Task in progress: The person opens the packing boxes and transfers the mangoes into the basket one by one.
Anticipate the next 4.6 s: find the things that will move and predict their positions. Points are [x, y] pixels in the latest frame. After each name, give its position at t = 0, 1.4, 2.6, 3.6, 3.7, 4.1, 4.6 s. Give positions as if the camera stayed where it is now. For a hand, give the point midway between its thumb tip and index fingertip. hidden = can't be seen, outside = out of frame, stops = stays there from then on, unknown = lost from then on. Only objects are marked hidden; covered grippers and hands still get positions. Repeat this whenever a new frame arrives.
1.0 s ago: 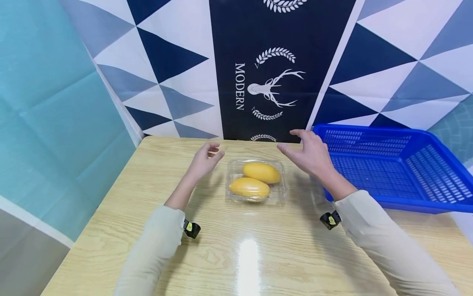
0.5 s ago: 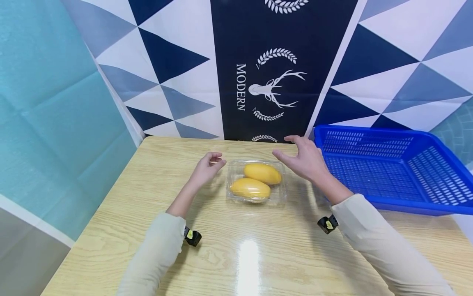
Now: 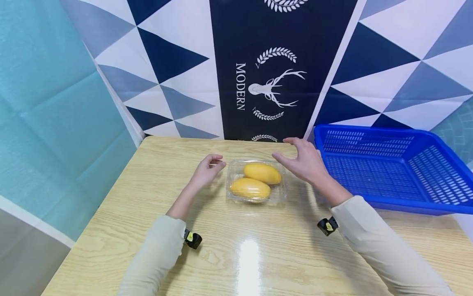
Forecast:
left hand: [231, 160] [234, 170] [235, 171] stops
right hand: [287, 147] [264, 167] [245, 186] stops

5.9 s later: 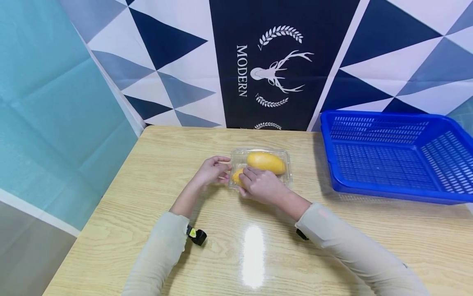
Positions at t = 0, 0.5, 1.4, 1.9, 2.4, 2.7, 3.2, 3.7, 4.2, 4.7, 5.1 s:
left hand: [238, 164] [238, 165] [236, 164] [234, 164] [234, 163] [233, 163] [233, 163] [233, 163] [233, 161] [231, 154] [231, 147]
right hand: [248, 181] [251, 183] [275, 182] [282, 181] [283, 180] [282, 179] [281, 178] [281, 177] [282, 176] [283, 172] [289, 152]

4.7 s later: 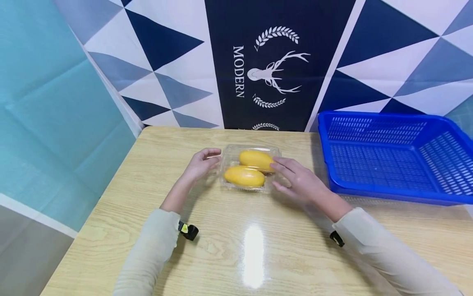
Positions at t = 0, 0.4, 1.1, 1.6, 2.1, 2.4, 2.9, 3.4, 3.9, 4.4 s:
clear plastic clamshell box: [251, 168] [250, 167] [249, 162] [251, 159] [252, 158] [252, 159] [253, 160] [253, 163] [253, 167] [253, 169]
left hand: [228, 154] [228, 148] [231, 140] [232, 135] [232, 134] [233, 136] [234, 138] [236, 141] [235, 144] [236, 147]
right hand: [279, 173] [286, 153] [288, 140] [290, 136] [289, 134] [289, 135] [290, 136] [290, 140] [289, 144] [289, 146]

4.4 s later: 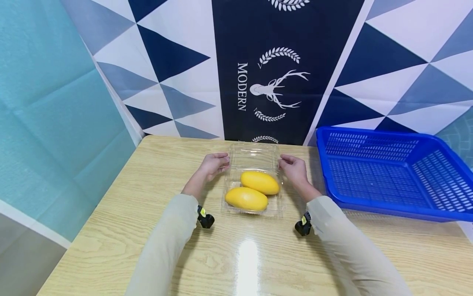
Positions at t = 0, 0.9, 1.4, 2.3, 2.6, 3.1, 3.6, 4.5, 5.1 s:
left hand: [236, 157] [235, 159] [233, 162] [234, 169] [235, 171] stops
right hand: [288, 158] [291, 159] [294, 160] [287, 164] [283, 166] [274, 171] [266, 177] stops

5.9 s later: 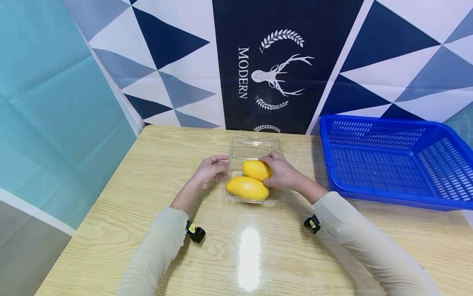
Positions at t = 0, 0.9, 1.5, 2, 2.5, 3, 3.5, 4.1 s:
yellow mango: [257, 170] [258, 168] [259, 166] [261, 164] [263, 159] [265, 159] [266, 157] [270, 152]
right hand: [269, 171] [269, 169] [269, 166] [270, 163] [273, 159] [274, 157] [275, 154] [280, 149]

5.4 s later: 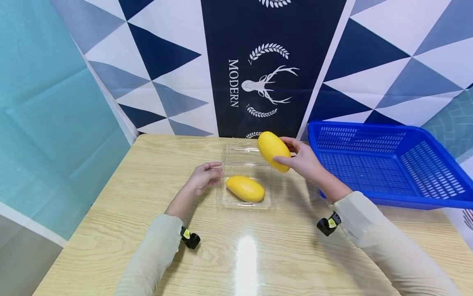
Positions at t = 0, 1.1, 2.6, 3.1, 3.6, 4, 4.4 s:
yellow mango: [274, 151] [288, 146] [306, 143] [311, 143] [317, 139] [321, 139] [324, 139]
right hand: [284, 147] [299, 142] [317, 137] [322, 137] [328, 135] [332, 134] [335, 134]

